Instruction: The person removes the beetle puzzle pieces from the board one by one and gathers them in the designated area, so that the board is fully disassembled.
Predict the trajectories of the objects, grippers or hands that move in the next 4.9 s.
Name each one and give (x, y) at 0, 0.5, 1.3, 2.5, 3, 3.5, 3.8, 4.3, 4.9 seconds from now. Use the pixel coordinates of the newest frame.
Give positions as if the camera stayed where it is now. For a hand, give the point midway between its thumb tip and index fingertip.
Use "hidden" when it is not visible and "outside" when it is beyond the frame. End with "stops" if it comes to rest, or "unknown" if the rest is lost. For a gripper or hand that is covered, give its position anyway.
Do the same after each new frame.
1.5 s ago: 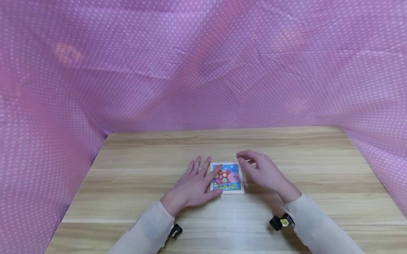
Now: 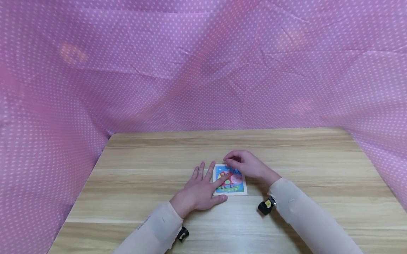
right hand: (222, 161) (222, 162) (218, 167) stops

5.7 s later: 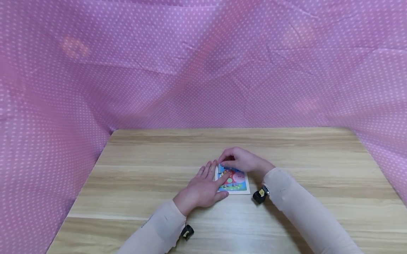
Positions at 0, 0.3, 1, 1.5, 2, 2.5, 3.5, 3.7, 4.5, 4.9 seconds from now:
blue corner puzzle piece: (222, 167) (223, 165) (231, 164) (245, 161) (253, 161) (255, 156) stops
right hand: (217, 164) (218, 162) (228, 159) (240, 156) (249, 156) (250, 152) (250, 151) (250, 152) (251, 146) (247, 150)

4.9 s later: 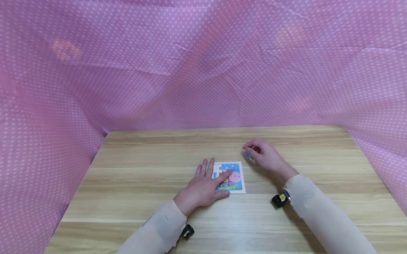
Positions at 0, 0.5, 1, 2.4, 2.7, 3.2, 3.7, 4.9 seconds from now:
right hand: (242, 149) (235, 151) (224, 158) (217, 166) (217, 166) (218, 163) (221, 164) (228, 155)

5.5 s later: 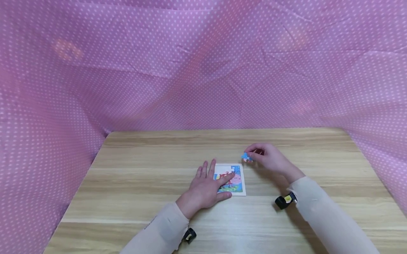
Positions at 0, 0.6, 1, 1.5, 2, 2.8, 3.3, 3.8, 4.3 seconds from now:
blue and red edge puzzle piece: (247, 157) (257, 156) (262, 156) stops
right hand: (244, 154) (254, 154) (259, 153) (259, 152) (258, 152) (258, 153) (259, 151) (255, 154) (243, 161)

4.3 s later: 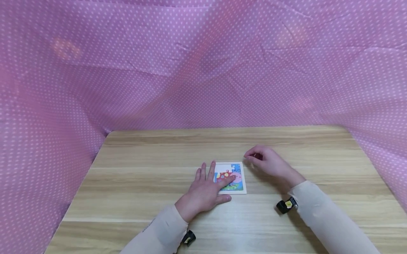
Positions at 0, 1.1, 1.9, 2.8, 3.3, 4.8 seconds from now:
blue sky corner puzzle piece: (237, 167) (236, 168) (237, 167) (236, 165) (236, 166) (265, 158)
right hand: (243, 159) (230, 169) (230, 169) (230, 165) (231, 163) (260, 153)

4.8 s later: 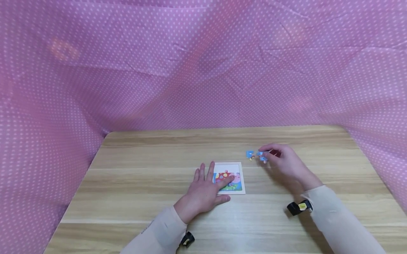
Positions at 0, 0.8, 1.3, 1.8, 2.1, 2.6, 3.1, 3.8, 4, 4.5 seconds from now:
blue sky corner puzzle piece: (263, 158) (274, 153) stops
right hand: (258, 153) (269, 150) (269, 150) (268, 150) (268, 150) (268, 150) (269, 150) (268, 149) (263, 151) (243, 160)

